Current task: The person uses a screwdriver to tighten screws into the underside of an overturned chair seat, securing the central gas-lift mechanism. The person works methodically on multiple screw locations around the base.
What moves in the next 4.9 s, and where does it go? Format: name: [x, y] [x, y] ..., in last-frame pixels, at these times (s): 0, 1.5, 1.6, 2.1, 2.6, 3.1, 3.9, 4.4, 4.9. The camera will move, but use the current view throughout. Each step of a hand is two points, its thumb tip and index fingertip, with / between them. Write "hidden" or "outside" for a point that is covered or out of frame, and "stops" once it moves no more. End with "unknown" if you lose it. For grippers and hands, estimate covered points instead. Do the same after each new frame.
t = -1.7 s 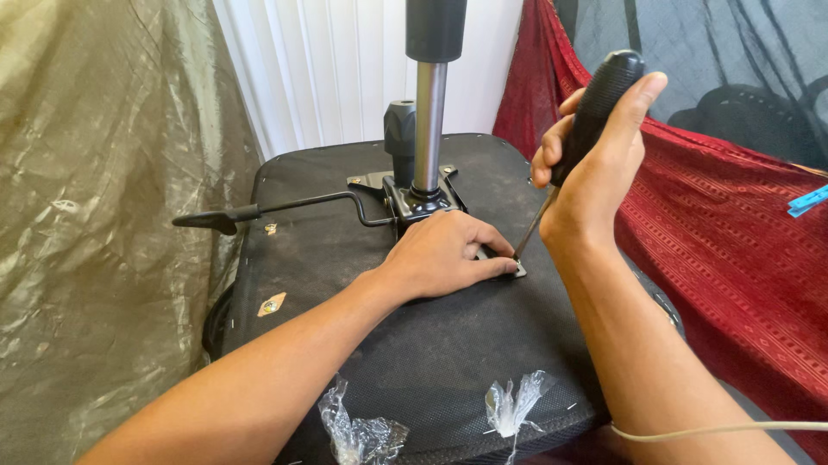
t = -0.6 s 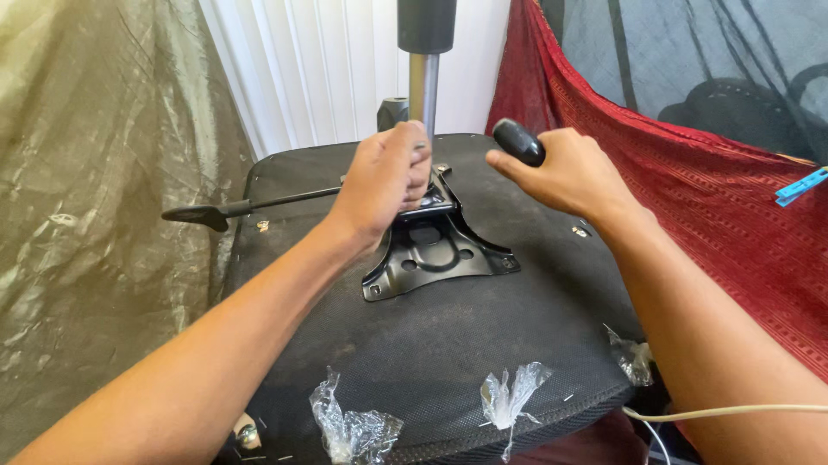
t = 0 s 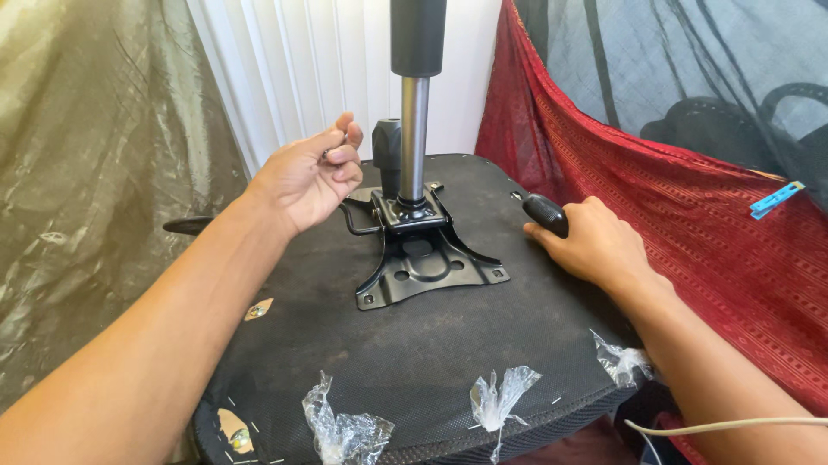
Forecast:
black-handled screwdriver: [552, 220] [490, 176] [488, 175] [478, 175] [518, 153] [572, 119] [629, 128] [611, 143] [604, 150]
black chair seat with gas lift: [419, 256] [388, 258] [384, 257] [368, 258] stops
small metal screw: [344, 138] hidden hidden hidden hidden hidden [562, 234] [570, 244] [570, 246]
left hand: [343, 136]/[345, 122] [373, 137]/[355, 172] [368, 139]/[341, 180] [457, 163]/[430, 191] [481, 177]/[485, 209] [471, 183]/[486, 187] [560, 222]/[553, 222] [569, 239]/[561, 235] [570, 239]/[560, 237]
right hand: [528, 232]/[567, 236] [477, 183]/[492, 182] [474, 182]/[490, 182] [464, 183]/[486, 187] [495, 148]/[516, 163] [548, 99]/[558, 126] [613, 93]/[610, 123] [620, 113]/[601, 121] [626, 117]/[592, 125]

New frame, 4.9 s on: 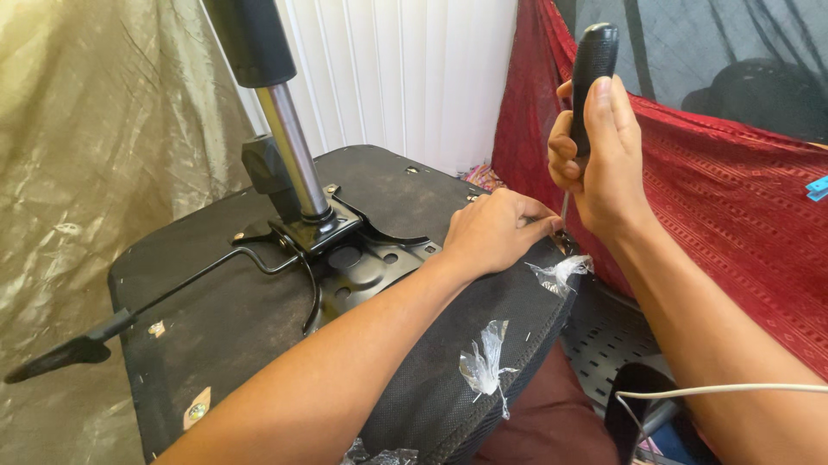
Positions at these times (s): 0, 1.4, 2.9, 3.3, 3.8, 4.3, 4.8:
black-handled screwdriver: [583, 123] [587, 120] [586, 123] [582, 128] [567, 135] [577, 130] [560, 128]
left hand: [560, 224]/[552, 221] [557, 220]/[552, 220] [556, 223]/[551, 225] [558, 225]/[551, 228] [554, 223]/[548, 222] [553, 214]/[548, 209] [545, 217]/[544, 218]
right hand: [603, 82]/[569, 95] [605, 94]/[583, 87] [607, 97]/[579, 90] [605, 103]/[572, 97] [586, 114]/[553, 110] [596, 108]/[573, 96] [592, 66]/[547, 81]

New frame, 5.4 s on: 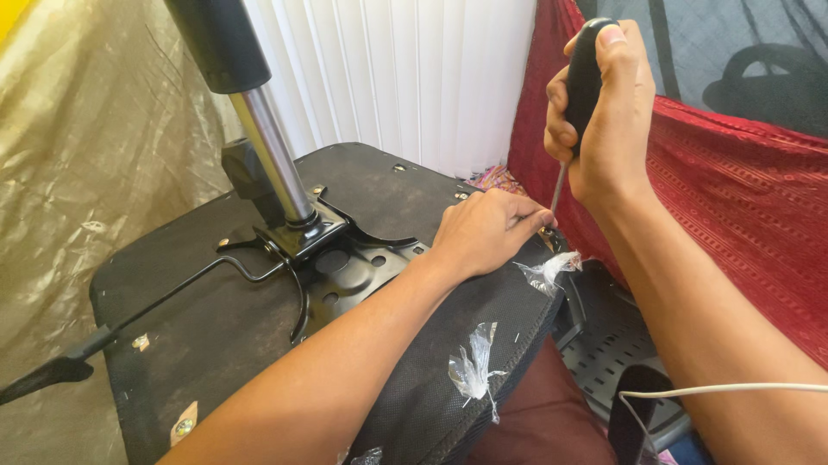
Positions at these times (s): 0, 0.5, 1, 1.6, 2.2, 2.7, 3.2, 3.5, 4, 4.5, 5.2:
black-handled screwdriver: [577, 119] [574, 112] [612, 125] [587, 117] [582, 120] [586, 111] [583, 113] [588, 121] [584, 118] [568, 122] [567, 124]
left hand: [546, 217]/[542, 218] [540, 220]/[539, 218] [520, 228]/[535, 218] [526, 229]/[544, 224] [524, 227]/[539, 221] [528, 229]/[544, 223] [549, 225]/[547, 220] [562, 205]/[572, 200] [559, 200]/[564, 195] [554, 205]/[555, 204] [557, 210]/[543, 216]
right hand: [615, 30]/[581, 51] [615, 33]/[574, 64] [650, 37]/[625, 84] [598, 29]/[589, 67] [602, 42]/[581, 71] [633, 25]/[587, 61] [654, 19]/[577, 105] [673, 26]/[590, 112] [607, 45]/[610, 46] [583, 44]/[578, 55] [622, 37]/[548, 67]

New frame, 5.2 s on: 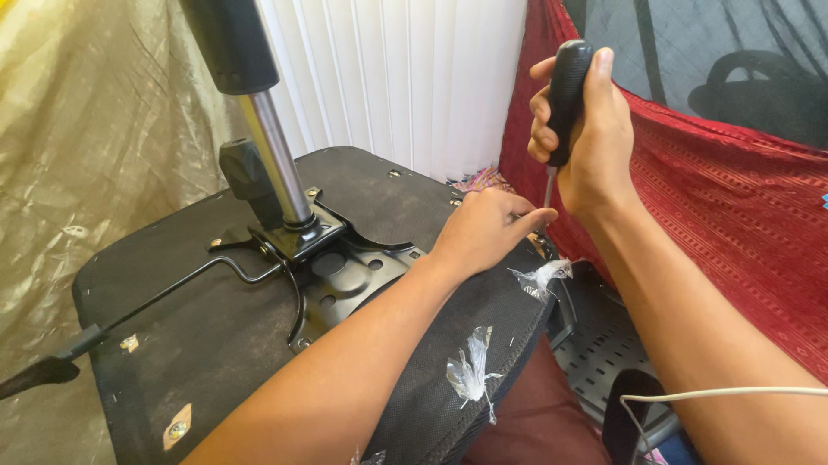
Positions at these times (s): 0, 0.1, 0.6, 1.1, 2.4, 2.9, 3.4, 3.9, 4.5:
black-handled screwdriver: [561, 132] [566, 130] [558, 130] [551, 127] [552, 131] [552, 131] [555, 130] [556, 129] [540, 137]
left hand: [552, 216]/[538, 222] [551, 214]/[527, 230] [545, 214]/[513, 235] [541, 217]/[521, 234] [528, 215]/[530, 214] [529, 220]/[532, 218] [535, 220]/[535, 217] [532, 220]/[533, 216] [539, 232]/[533, 228]
right hand: [615, 48]/[543, 76] [621, 51]/[557, 74] [608, 50]/[556, 71] [597, 38]/[542, 68] [614, 55]/[551, 86] [609, 49]/[546, 90] [605, 57]/[553, 91] [610, 55]/[556, 88] [563, 74]/[540, 104]

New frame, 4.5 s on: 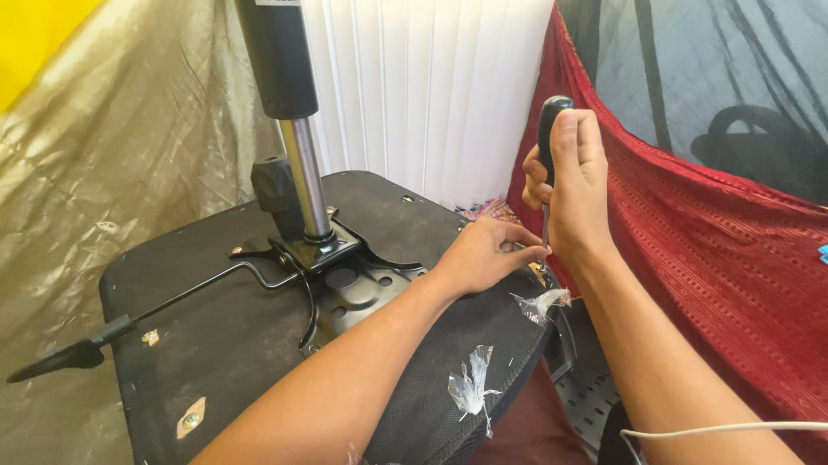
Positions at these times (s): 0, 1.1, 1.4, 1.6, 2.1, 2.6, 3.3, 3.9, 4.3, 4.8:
black-handled screwdriver: [549, 168] [584, 196] [580, 194] [582, 192] [612, 189] stops
left hand: [543, 255]/[538, 251] [586, 291]/[582, 282] [584, 285]/[579, 279] [586, 285]/[578, 280] [584, 279]/[588, 274] [574, 283]/[577, 277] [570, 286]/[575, 280] [559, 287]/[562, 284] [563, 298]/[569, 290] [562, 302]/[573, 293]
right hand: [573, 113]/[550, 137] [616, 120]/[563, 160] [611, 113]/[553, 164] [616, 115]/[556, 166] [692, 121]/[602, 145] [680, 132]/[600, 151] [682, 130]/[587, 181] [683, 129]/[581, 168] [685, 133]/[591, 174] [671, 144]/[601, 165]

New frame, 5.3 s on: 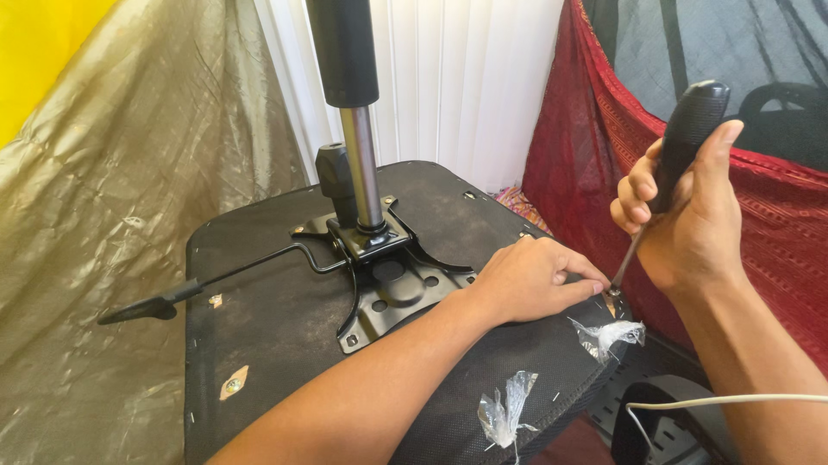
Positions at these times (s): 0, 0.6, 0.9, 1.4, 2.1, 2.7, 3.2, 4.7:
black-handled screwdriver: [666, 181] [653, 182] [650, 179] [646, 179] [656, 181] [647, 181] [644, 177] [658, 178]
right hand: [749, 133]/[656, 160] [729, 123]/[628, 167] [717, 137]/[635, 162] [703, 138]/[636, 165] [727, 125]/[631, 172] [706, 132]/[625, 160] [688, 129]/[652, 126] [742, 117]/[634, 142]

